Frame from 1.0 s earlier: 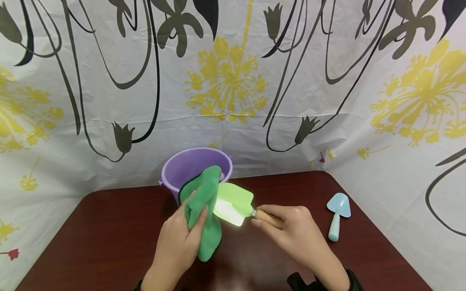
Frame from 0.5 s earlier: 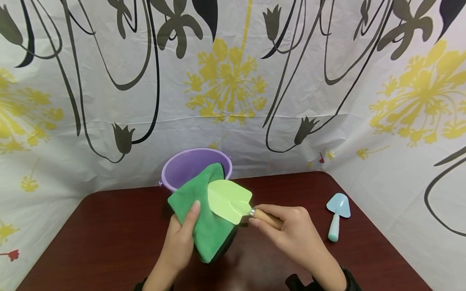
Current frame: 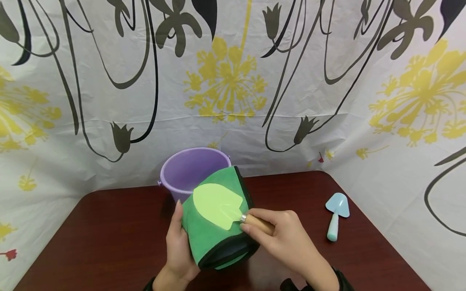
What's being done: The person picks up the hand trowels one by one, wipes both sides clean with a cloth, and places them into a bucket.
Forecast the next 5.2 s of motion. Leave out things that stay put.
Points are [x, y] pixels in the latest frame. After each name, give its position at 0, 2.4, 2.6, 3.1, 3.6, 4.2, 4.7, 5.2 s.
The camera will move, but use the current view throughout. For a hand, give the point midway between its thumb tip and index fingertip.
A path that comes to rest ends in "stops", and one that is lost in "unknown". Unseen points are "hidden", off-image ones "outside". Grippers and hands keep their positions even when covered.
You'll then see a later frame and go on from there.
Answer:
green cloth with black trim: [216, 226] [187, 207] [191, 210] [217, 228] [215, 228] [205, 222] [177, 207] [183, 206]
green trowel with wooden handle: [232, 213] [233, 211] [229, 214] [227, 217] [225, 217] [224, 217] [228, 215] [231, 211]
left hand: [196, 202] [167, 197] [172, 197] [204, 201] [199, 209] [186, 204] [155, 199] [170, 204]

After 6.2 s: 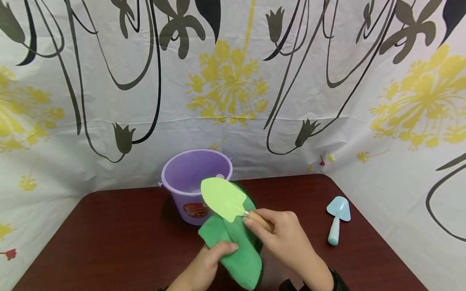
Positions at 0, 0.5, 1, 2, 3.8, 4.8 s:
green cloth with black trim: [234, 238] [226, 234] [205, 221] [191, 208] [210, 226] hidden
green trowel with wooden handle: [236, 207] [234, 206] [231, 208] [230, 209] [232, 207] [230, 214]
left hand: [243, 241] [230, 235] [199, 218] [188, 213] [204, 230] unknown
right hand: [248, 221] [245, 221] [242, 225] [243, 226] [244, 226] [243, 232]

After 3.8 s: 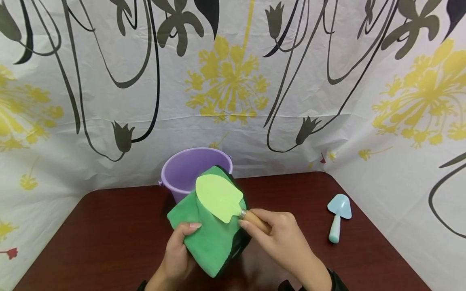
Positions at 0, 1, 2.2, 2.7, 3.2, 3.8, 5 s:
green cloth with black trim: [210, 225] hidden hidden [229, 236] [218, 230] [197, 217] [184, 203]

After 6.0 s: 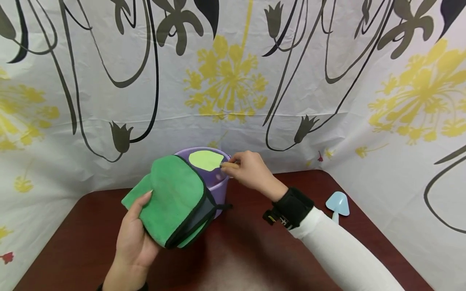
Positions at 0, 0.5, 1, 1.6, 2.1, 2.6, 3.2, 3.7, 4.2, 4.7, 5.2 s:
green trowel with wooden handle: [216, 162] [211, 167] [207, 170] hidden hidden hidden hidden hidden hidden [218, 181] [218, 181]
left hand: [154, 187] [155, 187] [159, 189] [159, 188] [162, 190] [162, 189] [163, 189] [165, 189] [161, 190] [164, 190] [165, 189]
right hand: [226, 170] [219, 172] [217, 172] [211, 171] [211, 177] [208, 179] [204, 178] [212, 178] [215, 165] [234, 181] [254, 203]

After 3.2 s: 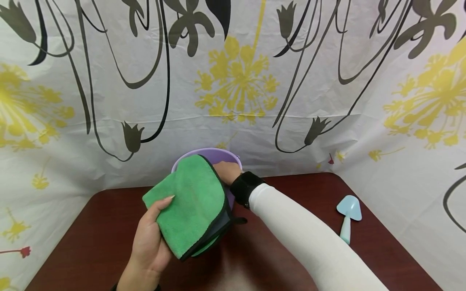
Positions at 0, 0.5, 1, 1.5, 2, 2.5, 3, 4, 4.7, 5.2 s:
right hand: [213, 179] [221, 179] [224, 166] [244, 182] [264, 205] [295, 205] [325, 214] [349, 229] [349, 231] [351, 226]

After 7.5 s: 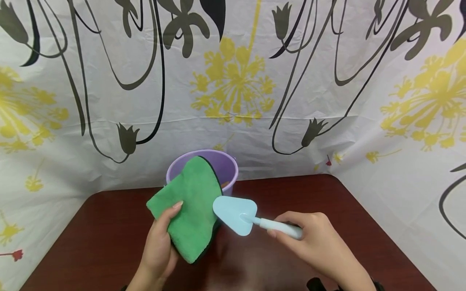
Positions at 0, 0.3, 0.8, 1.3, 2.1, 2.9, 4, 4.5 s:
green cloth with black trim: [189, 208] [192, 209] [194, 206] [221, 209] [225, 223] [224, 217] [217, 209] [221, 214]
light blue trowel: [254, 220] [252, 221] [251, 221] [249, 224] [257, 234] [255, 225] [257, 218] [252, 223]
left hand: [185, 196] [188, 199] [199, 208] [223, 215] [242, 232] [238, 229] [221, 215] [231, 225]
right hand: [273, 233] [271, 233] [267, 231] [265, 234] [253, 236] [261, 231] [273, 228] [266, 232]

